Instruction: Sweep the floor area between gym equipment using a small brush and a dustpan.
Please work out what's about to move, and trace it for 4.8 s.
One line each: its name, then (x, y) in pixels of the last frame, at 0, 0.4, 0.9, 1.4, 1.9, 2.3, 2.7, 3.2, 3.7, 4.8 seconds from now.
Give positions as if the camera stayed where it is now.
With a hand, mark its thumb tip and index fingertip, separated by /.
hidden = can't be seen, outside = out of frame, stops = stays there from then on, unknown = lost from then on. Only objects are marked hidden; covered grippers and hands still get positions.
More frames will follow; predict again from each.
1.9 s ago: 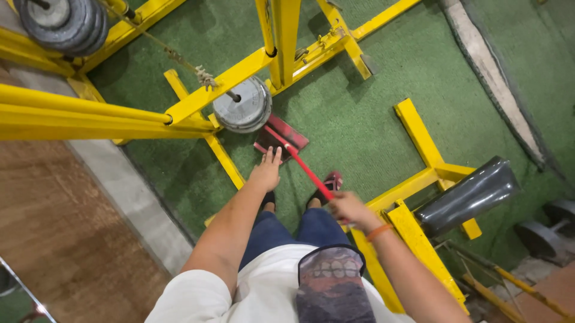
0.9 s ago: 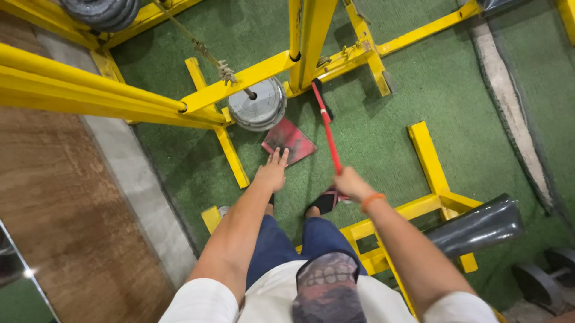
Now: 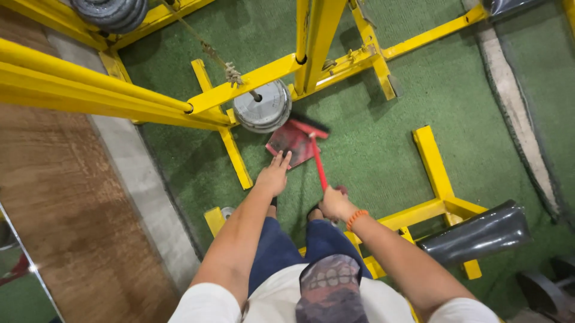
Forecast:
red broom with black bristles: (316, 153) (343, 149) (294, 154) (330, 160) (326, 148) (321, 169) (374, 134) (357, 168) (412, 189) (473, 120)
red long-handled dustpan: (292, 144) (289, 145) (284, 149) (282, 149) (293, 148) (294, 148) (335, 145) (349, 151) (357, 158) (458, 120)
left hand: (284, 177)/(288, 152) (282, 172)/(287, 151) (278, 172)/(282, 156) (279, 173)/(281, 171) (279, 173)/(277, 164) (287, 163)/(285, 158) (304, 166)/(305, 159) (329, 172)/(329, 161) (345, 160)/(346, 153) (455, 113)/(461, 105)
right hand: (323, 204)/(330, 201) (381, 179)/(380, 181) (309, 192)/(312, 193) (365, 191)/(358, 191) (312, 187)/(315, 188) (349, 203)/(346, 207) (377, 183)/(375, 187) (367, 225)/(360, 220) (433, 250)/(424, 238) (465, 162)/(451, 164)

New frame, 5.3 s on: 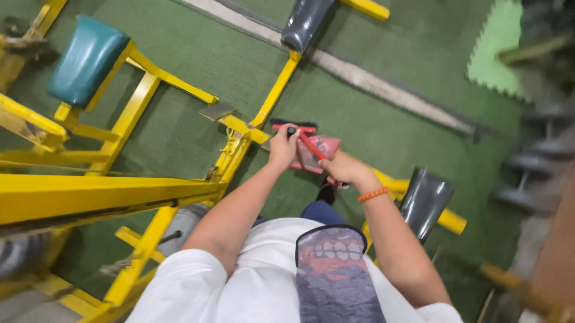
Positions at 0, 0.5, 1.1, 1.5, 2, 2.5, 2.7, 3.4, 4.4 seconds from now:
red broom with black bristles: (306, 142) (330, 112) (321, 83) (294, 58) (261, 19) outside outside outside (149, 33)
red long-handled dustpan: (314, 153) (336, 106) (329, 83) (301, 56) (267, 13) outside outside outside (134, 44)
left hand: (298, 136)/(297, 130) (319, 106)/(315, 100) (307, 64)/(300, 61) (281, 25)/(277, 23) outside outside outside outside (127, 70)/(113, 66)
right hand: (325, 165)/(325, 173) (357, 135)/(354, 139) (341, 90)/(340, 97) (313, 67)/(315, 77) (284, 30)/(287, 41) (274, 5)/(282, 13) outside/(288, 7) outside (186, 9)/(190, 18)

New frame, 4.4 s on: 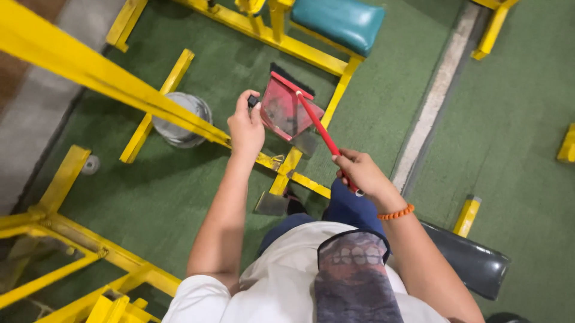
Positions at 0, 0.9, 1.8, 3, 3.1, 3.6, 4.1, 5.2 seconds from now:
red broom with black bristles: (313, 117) (301, 92) (326, 55) (282, 100) (291, 89) (309, 88) (318, 59) (316, 57)
red long-handled dustpan: (287, 111) (260, 95) (273, 94) (266, 101) (267, 101) (267, 99) (268, 100) (258, 95)
left hand: (258, 107)/(257, 95) (236, 95)/(236, 85) (258, 115)/(258, 105) (262, 115)/(255, 111) (262, 115)/(255, 111) (267, 113)/(261, 110) (265, 116)/(259, 113) (248, 109)/(243, 113)
right hand: (336, 158)/(339, 154) (329, 113)/(325, 115) (337, 88)/(337, 95) (320, 114)/(317, 120) (334, 98)/(330, 105) (330, 118)/(330, 125) (362, 79)/(357, 86) (329, 87)/(332, 92)

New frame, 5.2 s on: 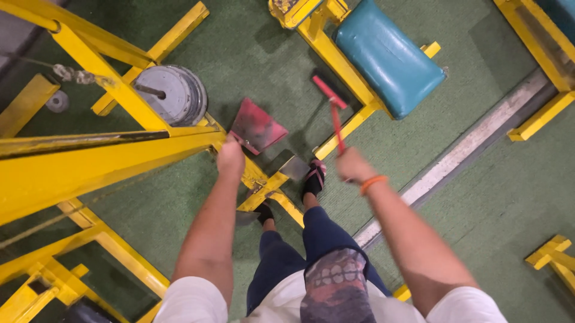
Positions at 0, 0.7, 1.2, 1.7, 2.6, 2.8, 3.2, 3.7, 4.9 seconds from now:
red broom with black bristles: (337, 121) (331, 101) (270, 154) (312, 195) (416, 225) (457, 223) (501, 237) (521, 235) outside
red long-handled dustpan: (257, 127) (257, 121) (260, 128) (301, 149) (380, 197) (411, 197) (446, 201) (468, 196) (501, 151)
left hand: (239, 142)/(233, 143) (253, 143)/(247, 144) (248, 143)/(242, 136) (270, 151)/(269, 143) (369, 175)/(366, 171) (393, 179)/(391, 174) (429, 182)/(426, 176) (456, 179)/(455, 175) (514, 117)/(509, 113)
right hand: (337, 164)/(338, 169) (352, 153)/(347, 158) (309, 206)/(303, 203) (336, 272)/(335, 253) (441, 267)/(434, 269) (477, 263)/(476, 269) (519, 281)/(519, 289) (538, 277)/(527, 283) outside

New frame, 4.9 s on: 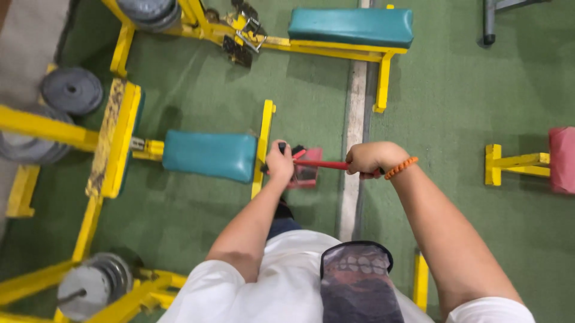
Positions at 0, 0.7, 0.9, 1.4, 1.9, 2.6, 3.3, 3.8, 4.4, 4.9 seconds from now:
red broom with black bristles: (314, 163) (316, 92) (321, 69) (298, 40) (251, 22) (244, 5) (201, 14) (166, 30) (157, 42) (154, 41)
red long-handled dustpan: (304, 169) (306, 131) (301, 109) (271, 88) (242, 80) (238, 77) (211, 83) (195, 90) (193, 96) (194, 99)
left hand: (287, 146)/(285, 144) (286, 104)/(283, 103) (283, 87)/(279, 87) (250, 66)/(245, 66) (219, 52)/(214, 54) (225, 45)/(221, 50) (197, 57)/(193, 61) (179, 63)/(176, 67) (176, 75)/(171, 78) (179, 74)/(177, 83)
right hand: (353, 171)/(354, 172) (347, 89)/(355, 95) (349, 64)/(357, 67) (339, 30)/(345, 29) (282, 8)/(294, 14) outside outside outside (169, 9)/(176, 14) (165, 8)/(172, 12)

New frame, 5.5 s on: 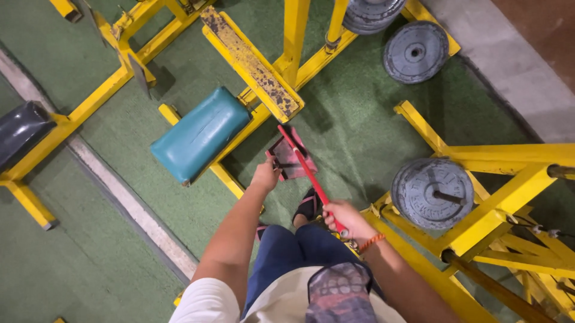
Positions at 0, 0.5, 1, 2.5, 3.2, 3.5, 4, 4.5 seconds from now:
red broom with black bristles: (307, 170) (327, 169) (326, 163) (363, 101) (331, 128) (375, 80) (337, 145) (373, 100)
left hand: (279, 172)/(276, 160) (295, 164)/(295, 161) (296, 137)/(295, 129) (307, 91)/(300, 94) (308, 94)/(301, 96) (308, 92)/(301, 94) (313, 86)/(304, 89) (310, 84)/(304, 88)
right hand: (326, 208)/(325, 210) (349, 213)/(345, 213) (343, 210)/(339, 208) (359, 146)/(357, 144) (343, 195)/(344, 191) (367, 127)/(367, 125) (345, 213)/(349, 202) (366, 151)/(366, 148)

